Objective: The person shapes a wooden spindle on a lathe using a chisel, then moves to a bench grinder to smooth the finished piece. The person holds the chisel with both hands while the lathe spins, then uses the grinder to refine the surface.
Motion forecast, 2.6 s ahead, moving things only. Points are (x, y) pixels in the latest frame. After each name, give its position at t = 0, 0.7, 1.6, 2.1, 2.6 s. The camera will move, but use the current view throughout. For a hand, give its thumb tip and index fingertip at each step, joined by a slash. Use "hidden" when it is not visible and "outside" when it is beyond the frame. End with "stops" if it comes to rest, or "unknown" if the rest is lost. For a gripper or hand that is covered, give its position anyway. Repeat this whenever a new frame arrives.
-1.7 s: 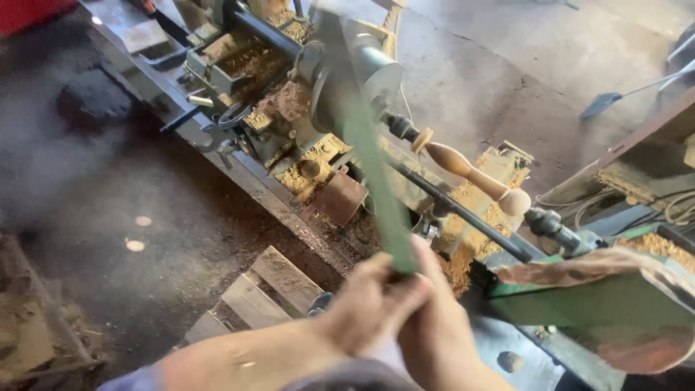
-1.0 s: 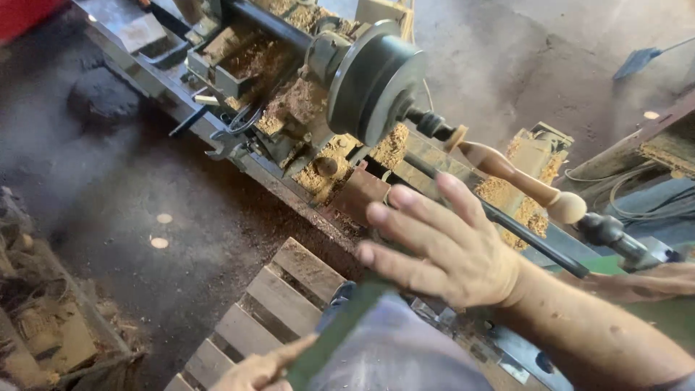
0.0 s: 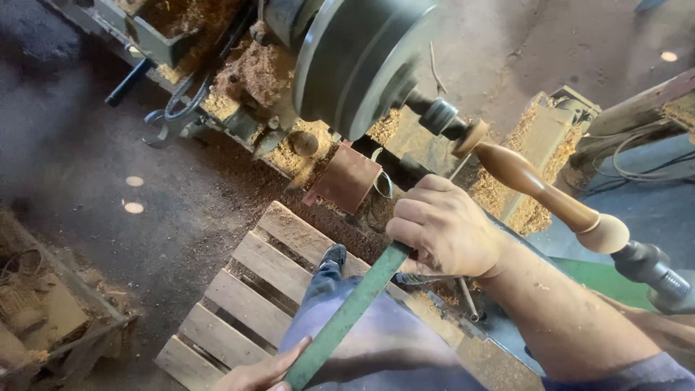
left hand: (289, 388)/(308, 342) (292, 354)/(318, 349) (292, 385)/(308, 348) (287, 385)/(308, 347) (285, 370)/(309, 353)
right hand: (392, 269)/(406, 239) (397, 246)/(416, 230) (397, 251)/(410, 226) (392, 245)/(411, 225) (391, 235)/(411, 225)

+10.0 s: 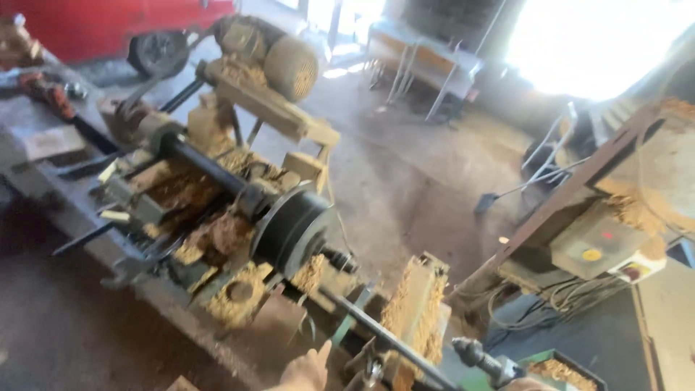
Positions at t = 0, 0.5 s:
green-handled chisel: (338, 335) (339, 355)
left hand: (324, 365)/(328, 341) (321, 390)/(326, 385)

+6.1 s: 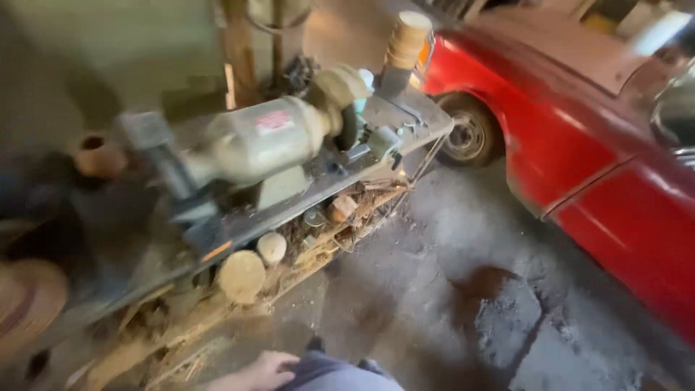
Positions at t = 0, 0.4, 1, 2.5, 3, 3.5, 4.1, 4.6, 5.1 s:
turned wooden spindle: hidden hidden (437, 218) (404, 182) (407, 132) (396, 123) (388, 129) (389, 126) (393, 122)
left hand: (293, 375)/(299, 361) (441, 251)/(437, 253) (432, 215)/(429, 219) (395, 186)/(391, 186) (409, 107)/(418, 114) (387, 115)/(394, 120) (380, 119)/(390, 125) stops

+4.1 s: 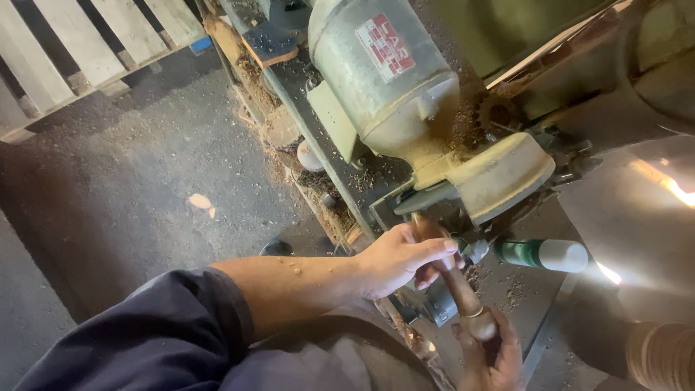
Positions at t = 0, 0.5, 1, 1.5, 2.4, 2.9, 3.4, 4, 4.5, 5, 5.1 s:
turned wooden spindle: (454, 277) (456, 277) (454, 276) (452, 277) (445, 278) (445, 279) (476, 342) outside (492, 373) (439, 300) (432, 291)
left hand: (455, 247)/(447, 270) (455, 245)/(448, 267) (454, 245)/(449, 263) (451, 246)/(448, 269) (448, 247)/(437, 263) (445, 260)/(437, 267) (496, 379)/(495, 350) (508, 375)/(544, 372) (479, 318)/(484, 312) (447, 242)/(440, 262) (443, 239)/(437, 265)
right hand: (457, 331)/(491, 312) (483, 334)/(496, 305) (503, 335)/(455, 295) (453, 327)/(476, 314) (478, 334)/(453, 300) (482, 312)/(445, 316) (479, 326)/(463, 326) outside/(464, 381) outside (448, 369)/(462, 334) (438, 361)/(456, 328)

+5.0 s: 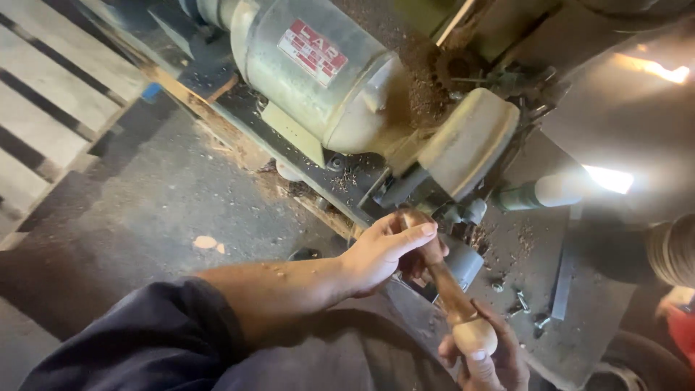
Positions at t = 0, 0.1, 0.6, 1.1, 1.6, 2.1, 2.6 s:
turned wooden spindle: (446, 285) (437, 279) (428, 270) (432, 274) (428, 270) (430, 273) (435, 281)
left hand: (435, 228)/(435, 248) (430, 227)/(433, 252) (415, 226)/(418, 246) (413, 230)/(413, 246) (415, 230)/(414, 249) (411, 229)/(415, 248) (417, 237)/(420, 249)
right hand: (474, 348)/(480, 307) (462, 344)/(472, 304) (439, 331)/(464, 304) (487, 297)/(440, 305) (469, 338)/(469, 298) (446, 315)/(433, 319) (472, 343)/(474, 313)

